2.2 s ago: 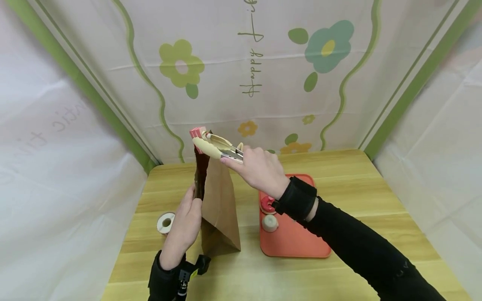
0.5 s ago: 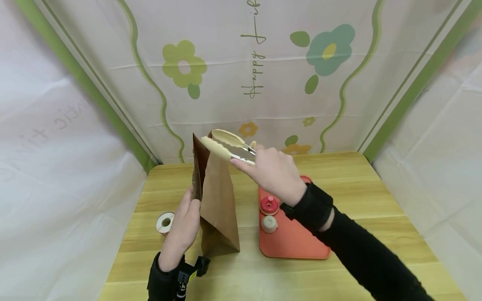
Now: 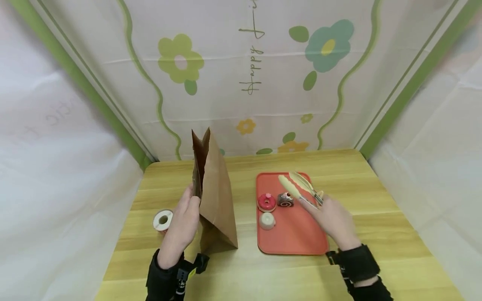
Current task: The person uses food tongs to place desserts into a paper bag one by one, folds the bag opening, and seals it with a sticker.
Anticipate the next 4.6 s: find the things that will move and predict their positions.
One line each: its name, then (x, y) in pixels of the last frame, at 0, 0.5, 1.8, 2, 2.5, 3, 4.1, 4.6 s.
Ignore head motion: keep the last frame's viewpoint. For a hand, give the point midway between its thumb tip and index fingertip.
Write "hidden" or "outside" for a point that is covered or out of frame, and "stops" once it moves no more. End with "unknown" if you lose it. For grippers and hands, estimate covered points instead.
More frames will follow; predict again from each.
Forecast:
cream-tipped metal food tongs: (305, 192) (308, 199) (305, 204) (305, 201) (306, 188) (301, 176) (234, 153) (230, 152)
chocolate roll cake with cherry: (285, 200) (285, 200) (285, 195) (285, 191) (286, 172) (280, 157) (206, 136) (208, 145)
right hand: (310, 204) (312, 204) (316, 213) (315, 213) (316, 199) (309, 193) (247, 166) (244, 165)

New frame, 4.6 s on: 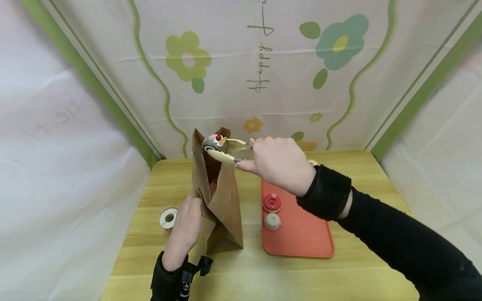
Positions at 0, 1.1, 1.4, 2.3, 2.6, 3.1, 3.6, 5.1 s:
cream-tipped metal food tongs: (238, 153) (239, 150) (237, 147) (294, 219) (294, 229) (291, 233) (291, 234) (298, 223)
chocolate roll cake with cherry: (215, 145) (215, 175) hidden hidden hidden hidden hidden hidden
round white dessert: (272, 221) (272, 221) (272, 221) (272, 221) (272, 221) (272, 221) (273, 220) (277, 203)
right hand: (252, 166) (251, 162) (253, 161) (299, 226) (299, 244) (297, 249) (297, 252) (304, 237)

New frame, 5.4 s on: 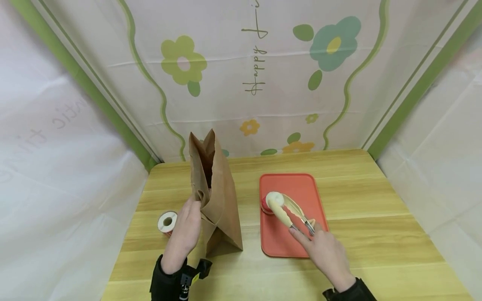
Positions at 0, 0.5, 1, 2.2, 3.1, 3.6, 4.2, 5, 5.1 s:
cream-tipped metal food tongs: (297, 221) (297, 217) (288, 192) (228, 169) (233, 169) (292, 189) (292, 205) (291, 209) (291, 209)
round white dessert: (274, 200) (273, 194) (260, 168) (198, 156) hidden hidden hidden hidden hidden
right hand: (303, 233) (302, 233) (295, 209) (238, 184) (244, 182) (297, 200) (297, 210) (295, 215) (295, 215)

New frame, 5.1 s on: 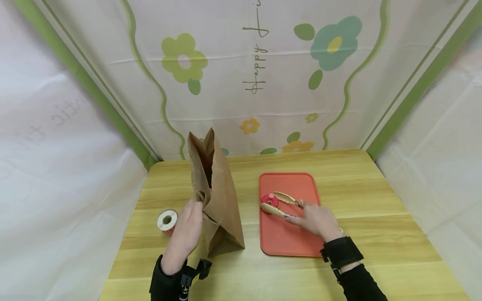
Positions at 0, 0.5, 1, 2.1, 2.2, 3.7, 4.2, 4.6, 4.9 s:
cream-tipped metal food tongs: (291, 208) (293, 200) (292, 179) (276, 160) (274, 159) (224, 154) (226, 157) stops
pink frosted donut: (270, 201) (272, 190) (268, 164) (246, 140) (244, 139) (195, 145) (200, 149) (203, 151) hidden
right hand: (294, 214) (298, 206) (298, 191) (283, 176) (282, 175) (237, 169) (238, 173) stops

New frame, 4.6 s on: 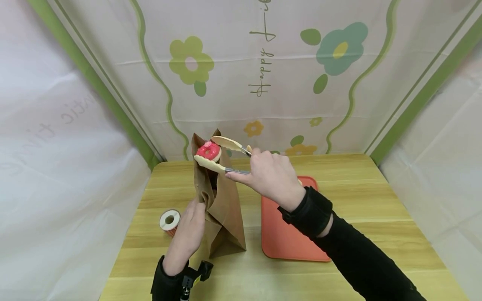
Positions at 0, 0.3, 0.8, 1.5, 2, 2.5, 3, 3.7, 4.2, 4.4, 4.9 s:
cream-tipped metal food tongs: (233, 160) (234, 160) (239, 155) (263, 155) (283, 175) (293, 199) (298, 209) (300, 204) stops
left hand: (206, 203) (206, 197) (204, 205) (204, 200) (202, 197) (204, 197) (203, 199) (204, 201) (212, 206) (207, 199) (192, 192)
right hand: (244, 176) (245, 174) (246, 162) (267, 158) (286, 182) (293, 203) (295, 221) (299, 219) (256, 204) (233, 205) (238, 196)

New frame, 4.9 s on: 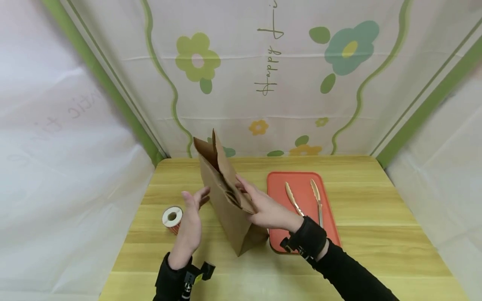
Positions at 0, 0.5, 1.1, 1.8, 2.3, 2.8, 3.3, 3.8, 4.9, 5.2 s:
brown paper bag: (231, 201) (228, 204) (228, 204) (230, 209) (230, 211) (234, 214) stops
left hand: (197, 191) (171, 168) (170, 154) (184, 176) (203, 189) (231, 201) (230, 202) (199, 201) (203, 203) (197, 203)
right hand: (242, 196) (246, 200) (255, 191) (256, 192) (260, 200) (254, 201) (255, 202) (262, 200) (265, 204) (269, 204)

